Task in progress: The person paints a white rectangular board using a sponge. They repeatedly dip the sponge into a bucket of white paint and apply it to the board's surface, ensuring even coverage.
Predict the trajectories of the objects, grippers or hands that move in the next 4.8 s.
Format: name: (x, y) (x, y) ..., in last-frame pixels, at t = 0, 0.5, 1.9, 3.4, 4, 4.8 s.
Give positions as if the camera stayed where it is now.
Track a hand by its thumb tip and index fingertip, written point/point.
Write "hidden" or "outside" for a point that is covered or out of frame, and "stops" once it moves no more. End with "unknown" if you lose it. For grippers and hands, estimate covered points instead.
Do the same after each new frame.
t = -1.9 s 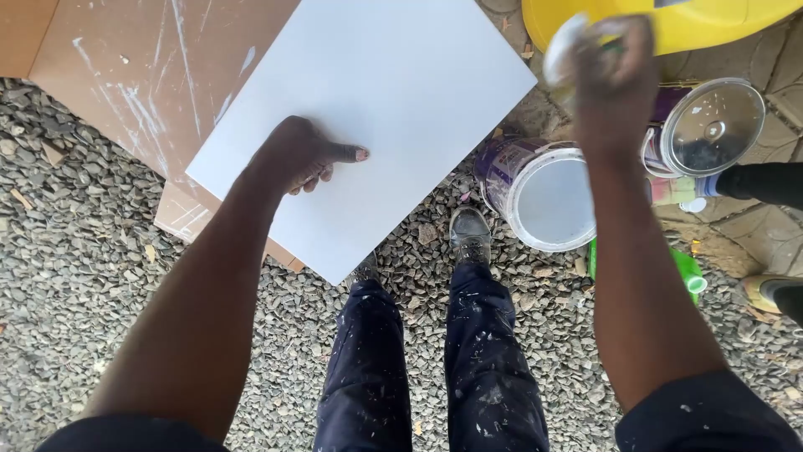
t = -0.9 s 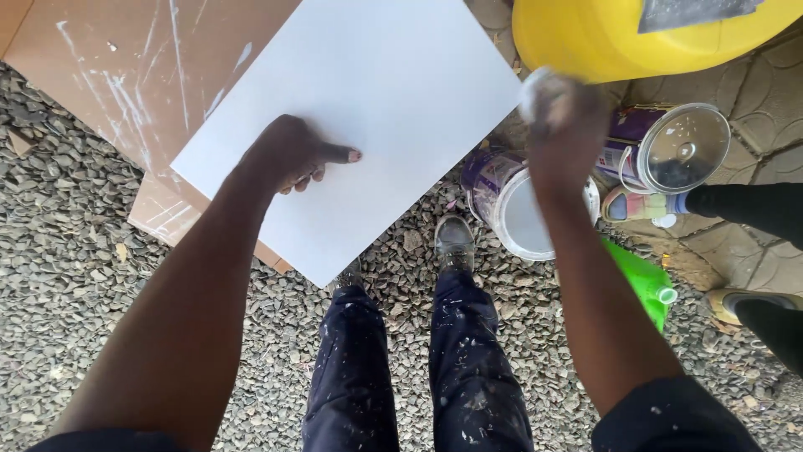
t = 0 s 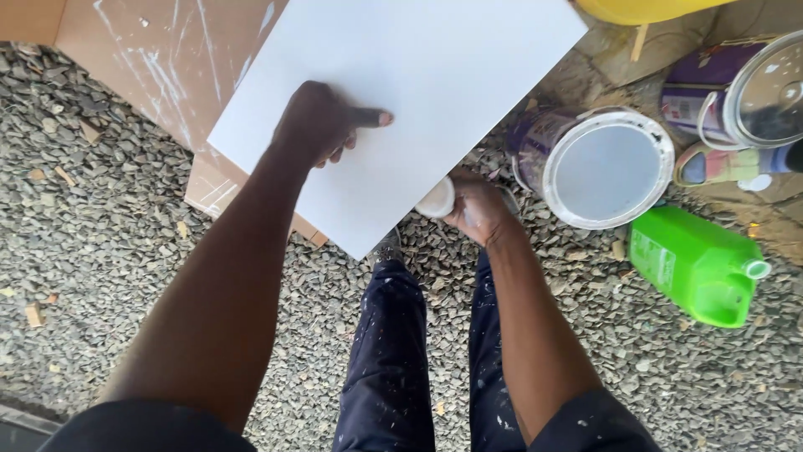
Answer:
white paint sponge with green handle: (437, 197) (375, 283) (432, 246) (594, 204) (549, 235) (597, 170)
left hand: (393, 120)/(350, 144) (373, 113)/(358, 164) (299, 268)/(306, 265) (517, 218)/(527, 208) (509, 206)/(531, 201) (520, 210)/(526, 197)
right hand: (439, 193)/(426, 180) (382, 283)/(368, 270) (437, 255)/(443, 234) (596, 212)/(610, 200) (569, 239)/(559, 230) (596, 173)/(610, 157)

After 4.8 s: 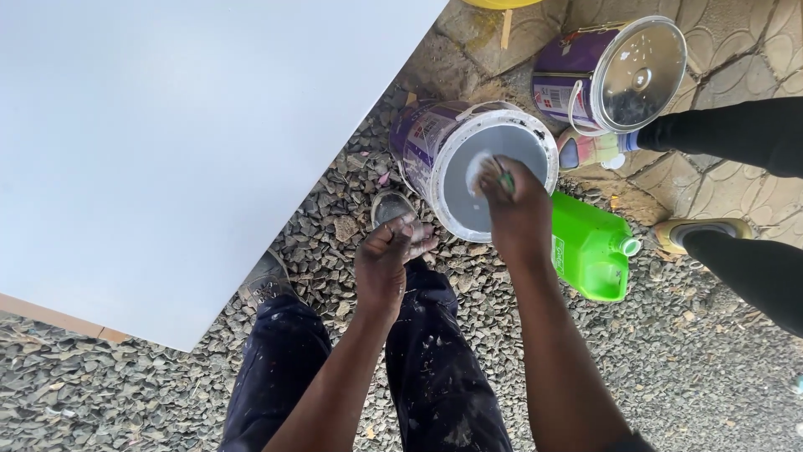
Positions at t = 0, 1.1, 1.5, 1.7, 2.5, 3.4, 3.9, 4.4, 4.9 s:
white paint sponge with green handle: (483, 175) (484, 190) (471, 195) (475, 220) (477, 151) (467, 200) (476, 200) (498, 204) (478, 209)
left hand: (408, 231)/(413, 213) (433, 238)/(424, 207) (436, 241)/(428, 210) (435, 245)/(428, 213) (420, 241)/(418, 210) (429, 246)/(425, 219) stops
right hand: (483, 178)/(494, 159) (499, 176)/(486, 174) (476, 196)/(467, 196) (483, 203)/(473, 206) (480, 147)/(482, 146) (483, 197)/(470, 186) (484, 183)/(476, 188) (506, 188)/(499, 202) (486, 194)/(475, 199)

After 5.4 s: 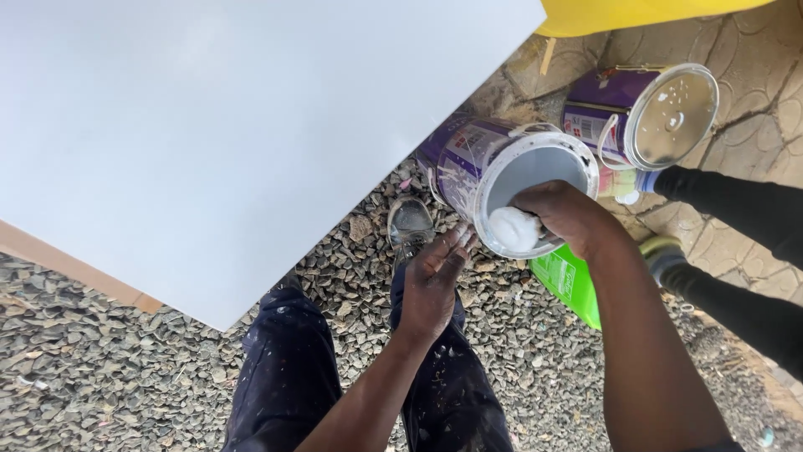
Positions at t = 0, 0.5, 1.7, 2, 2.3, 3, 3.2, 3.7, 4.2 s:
white paint sponge with green handle: (513, 229) (513, 221) (304, 201) (246, 273) (508, 9) (161, 349) (374, 153) (360, 125) (340, 138)
left hand: (462, 247)/(464, 220) (443, 274)/(444, 248) outside outside outside outside outside outside outside
right hand: (514, 206)/(505, 211) (527, 218)/(492, 208) (319, 214)/(301, 195) (253, 294)/(238, 274) outside (187, 373)/(144, 355) (369, 167)/(375, 147) (353, 118)/(368, 126) (355, 144)/(345, 127)

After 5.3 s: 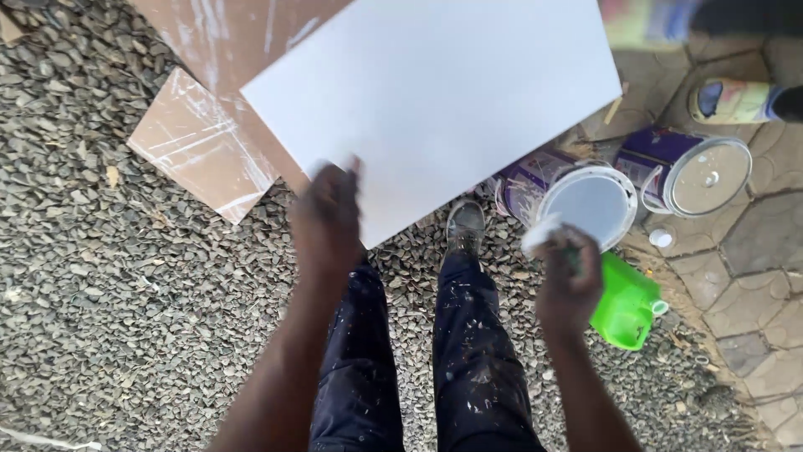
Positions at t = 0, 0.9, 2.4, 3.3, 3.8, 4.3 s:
white paint sponge with green handle: (541, 235) (561, 193) (562, 206) (560, 216) (557, 211) (556, 197)
left hand: (355, 169)/(358, 194) (502, 282)/(520, 258) (492, 270)/(491, 249) (531, 272)/(525, 251) (538, 249)/(529, 230) (527, 259)/(519, 239)
right hand: (555, 235)/(566, 228) (554, 191)/(557, 190) (578, 206)/(573, 204) (574, 209)/(573, 213) (571, 207)/(564, 208) (556, 193)/(557, 197)

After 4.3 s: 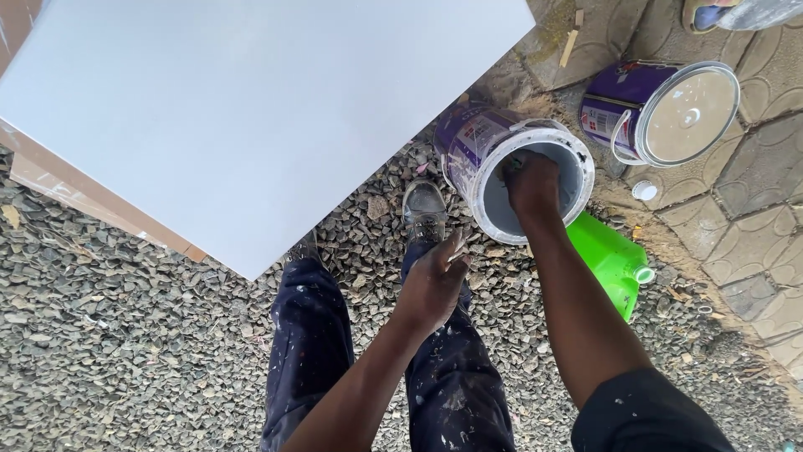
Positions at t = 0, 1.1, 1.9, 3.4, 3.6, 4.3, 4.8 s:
white paint sponge with green handle: (511, 167) (517, 203) (510, 189) (331, 159) (316, 148) (218, 213) outside
left hand: (463, 260)/(458, 232) (475, 249)/(475, 221) (472, 245)/(475, 216) (30, 117)/(5, 99) (51, 94)/outside (80, 95)/(5, 86) (83, 111)/(29, 97)
right hand: (509, 163)/(512, 167) (528, 189)/(522, 189) (519, 188)/(525, 192) (349, 179)/(342, 152) (337, 152)/(338, 154) (216, 225)/(211, 218) outside

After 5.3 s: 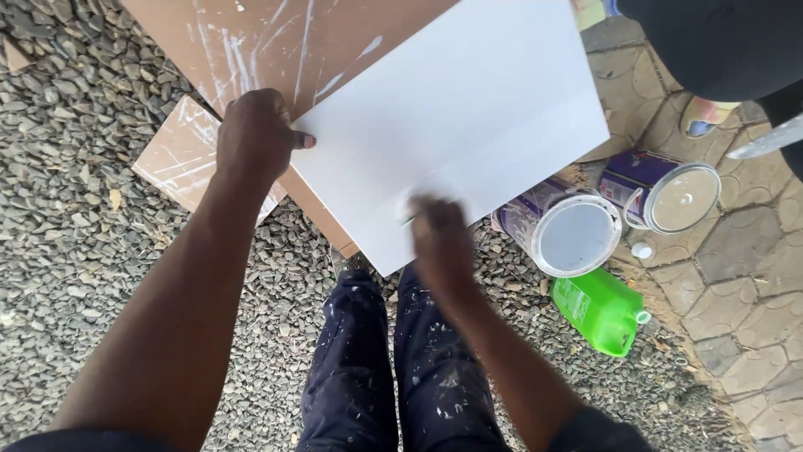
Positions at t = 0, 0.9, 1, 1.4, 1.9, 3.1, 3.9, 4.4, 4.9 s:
white paint sponge with green handle: (413, 205) (423, 194) (517, 138) (468, 160) (512, 124) (636, 16) (349, 243) (567, 244) (554, 223)
left hand: (302, 136)/(287, 122) (304, 133)/(288, 127) (302, 134)/(289, 128) (303, 139)/(288, 129) (307, 141)/(288, 130) (301, 143)/(282, 135) (306, 138)/(289, 129) (492, 283)/(482, 276) (525, 291)/(522, 281)
right hand: (424, 220)/(415, 210) (431, 205)/(427, 194) (521, 143)/(533, 136) (457, 162)/(468, 158) (524, 125)/(532, 124) (651, 14)/(670, 1) (359, 245)/(360, 229) (569, 242)/(582, 236) (545, 221)/(541, 221)

